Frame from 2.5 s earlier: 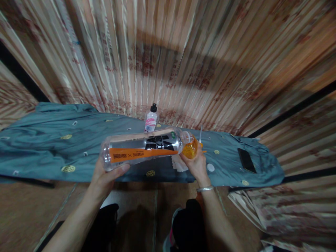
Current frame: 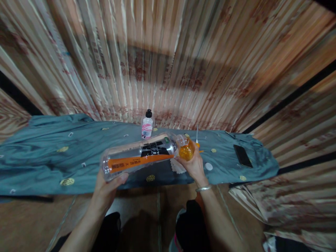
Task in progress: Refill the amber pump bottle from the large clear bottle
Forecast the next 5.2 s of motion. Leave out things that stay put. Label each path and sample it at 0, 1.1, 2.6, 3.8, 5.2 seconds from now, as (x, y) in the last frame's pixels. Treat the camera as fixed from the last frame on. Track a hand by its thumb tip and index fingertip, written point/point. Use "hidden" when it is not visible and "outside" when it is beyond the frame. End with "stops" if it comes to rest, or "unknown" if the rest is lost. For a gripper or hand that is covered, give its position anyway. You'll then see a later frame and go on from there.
large clear bottle with orange label: (139, 156) (136, 152) (135, 150) (133, 153) (138, 149)
left hand: (130, 170)/(123, 153) (124, 166)/(118, 153) (119, 160)/(116, 148) (116, 165)/(111, 150) (122, 160)/(119, 148)

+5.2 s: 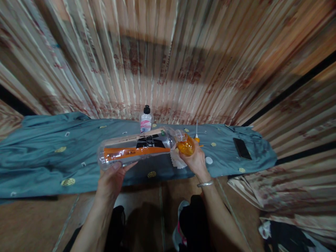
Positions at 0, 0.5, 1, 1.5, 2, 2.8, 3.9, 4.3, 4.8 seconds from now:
left hand: (122, 160)/(117, 147) (122, 160)/(113, 141) (119, 159)/(112, 143) (118, 160)/(110, 142) (117, 160)/(110, 144) (120, 161)/(113, 145) stops

